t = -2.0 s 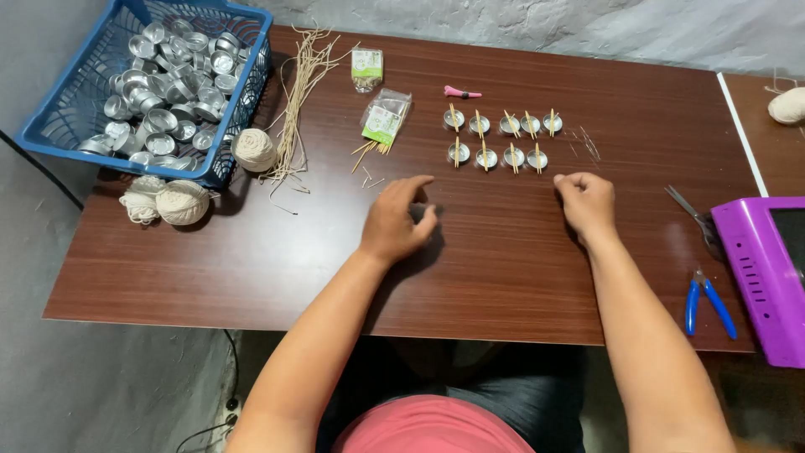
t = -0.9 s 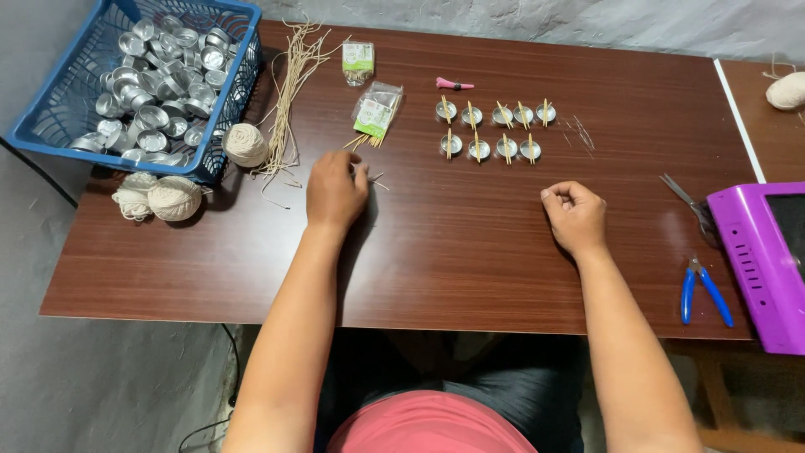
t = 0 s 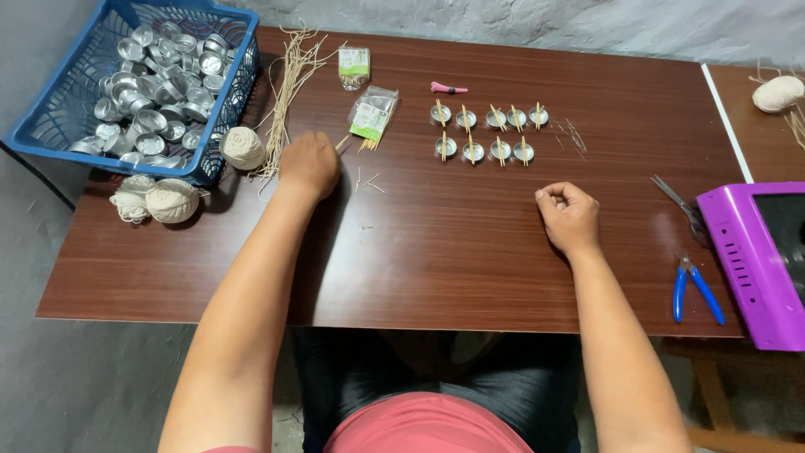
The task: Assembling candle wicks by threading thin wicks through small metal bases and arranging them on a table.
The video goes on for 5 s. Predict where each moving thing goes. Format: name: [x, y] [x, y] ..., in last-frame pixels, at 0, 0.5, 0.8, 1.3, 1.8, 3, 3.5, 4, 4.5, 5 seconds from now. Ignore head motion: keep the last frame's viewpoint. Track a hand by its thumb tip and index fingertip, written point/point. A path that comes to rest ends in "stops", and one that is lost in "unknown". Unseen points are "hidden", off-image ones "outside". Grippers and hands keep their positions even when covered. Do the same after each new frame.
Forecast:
pair of thin wooden sticks: [342, 143] [427, 168] [433, 177] [443, 193] [452, 208] [451, 217] [449, 219] stops
short white wick: [376, 187] [376, 187] [376, 187] [376, 187] [376, 187] [433, 204] [436, 207] [438, 208] hidden hidden
left hand: [322, 147]/[318, 150] [424, 184]/[425, 168] [445, 208]/[447, 201] [439, 220]/[439, 213] [358, 186]/[356, 172] [425, 205]/[429, 204] [426, 205]/[432, 207] [429, 205]/[434, 207] [436, 212]/[442, 212] [431, 208]/[435, 207]
right hand: [543, 197]/[543, 195] [472, 208]/[470, 194] [443, 200]/[441, 192] [441, 211]/[438, 202] [447, 203]/[447, 197] [450, 208]/[449, 206] [447, 212]/[454, 205] [447, 215]/[455, 208] [445, 218]/[453, 210] [444, 221]/[451, 210]

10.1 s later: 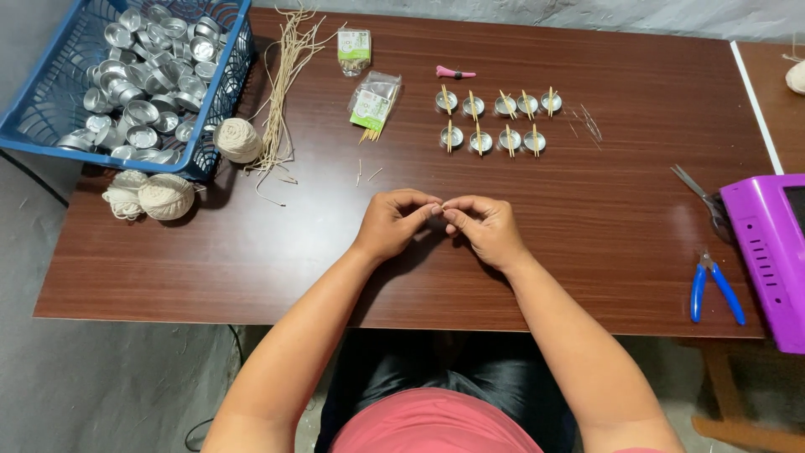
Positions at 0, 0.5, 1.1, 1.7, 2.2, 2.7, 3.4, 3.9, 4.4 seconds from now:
pair of thin wooden sticks: [444, 209] [442, 210] [440, 204] [433, 202] [437, 204] [441, 208] hidden hidden [453, 189]
left hand: [439, 209]/[441, 202] [435, 204]/[437, 199] [432, 200]/[435, 192] [433, 211]/[427, 188] [439, 211]/[436, 192] [436, 201]/[437, 197] [432, 200]/[433, 201] [433, 200]/[434, 200] [442, 202]/[447, 194]
right hand: [444, 212]/[444, 205] [442, 214]/[442, 203] [443, 210]/[442, 203] [442, 215]/[440, 207] [446, 213]/[444, 204] [446, 213]/[440, 207] [442, 213]/[435, 209] [444, 211]/[436, 209] [456, 196]/[451, 191]

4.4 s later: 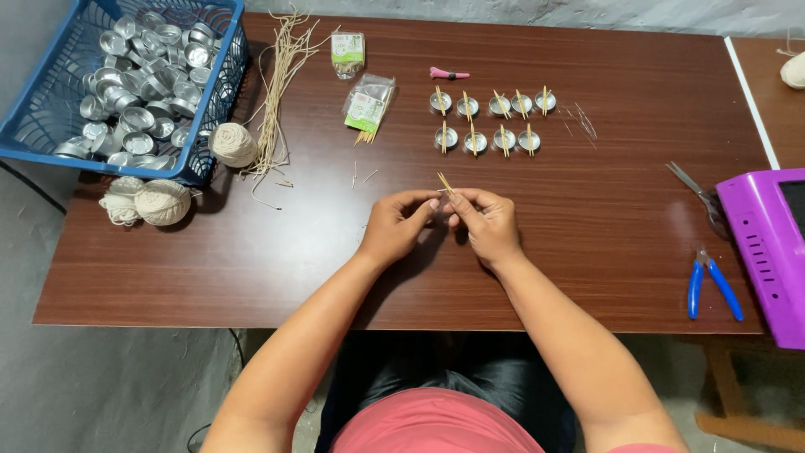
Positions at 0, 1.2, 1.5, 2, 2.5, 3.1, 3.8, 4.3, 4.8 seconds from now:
pair of thin wooden sticks: [448, 189] [440, 207] [448, 212] hidden hidden [451, 213] [447, 207] [452, 211] [452, 211]
short white wick: [441, 191] [443, 209] stops
left hand: [437, 202]/[442, 194] [440, 205]/[447, 206] [447, 215]/[453, 219] [442, 219]/[445, 214] [441, 224]/[442, 220] [449, 218]/[455, 219] [444, 216]/[451, 224] stops
right hand: [451, 196]/[446, 192] [461, 195]/[455, 191] [452, 201]/[445, 203] [448, 201]/[443, 201] [449, 205]/[443, 204] [452, 201]/[447, 203] [459, 195]/[458, 188] [594, 134]/[602, 127] [601, 134]/[598, 138]

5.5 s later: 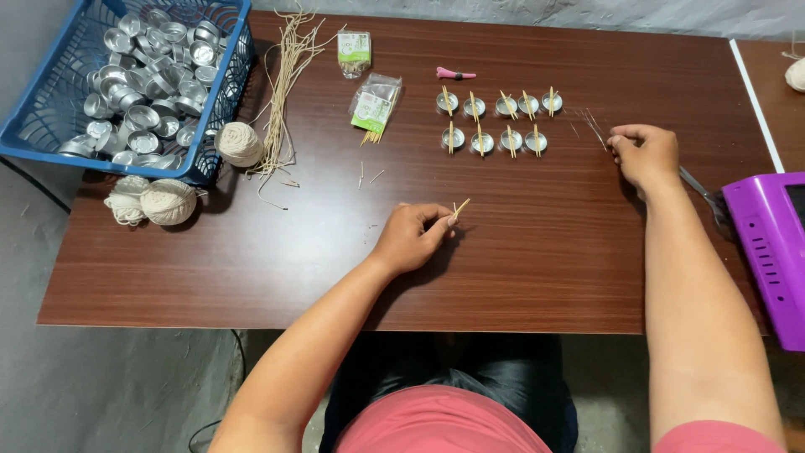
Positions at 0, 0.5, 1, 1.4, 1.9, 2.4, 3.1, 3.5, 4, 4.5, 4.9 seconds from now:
right hand: [615, 140]/[611, 133] [619, 138]/[613, 131] [623, 131]/[620, 127] [498, 188]/[495, 176] [461, 221]/[454, 206] [463, 228]/[455, 216] [458, 227]/[452, 214] [458, 228]/[452, 211] [459, 223]/[455, 213] [460, 222]/[460, 221] [458, 226]/[459, 220]

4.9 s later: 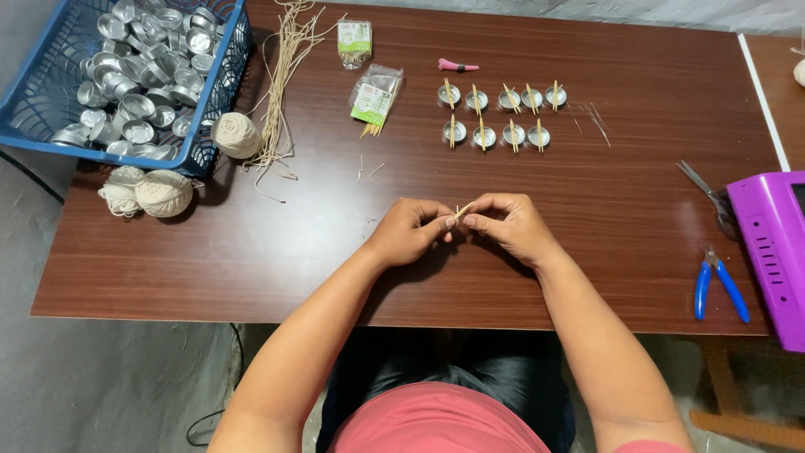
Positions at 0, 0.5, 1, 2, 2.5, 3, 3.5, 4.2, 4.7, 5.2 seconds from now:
right hand: [459, 222]/[460, 217] [462, 221]/[459, 213] [468, 215]/[458, 208] [497, 190]/[497, 192] [456, 222]/[454, 211] [465, 213]/[463, 216] [465, 215]/[464, 219] [467, 213]/[466, 211] stops

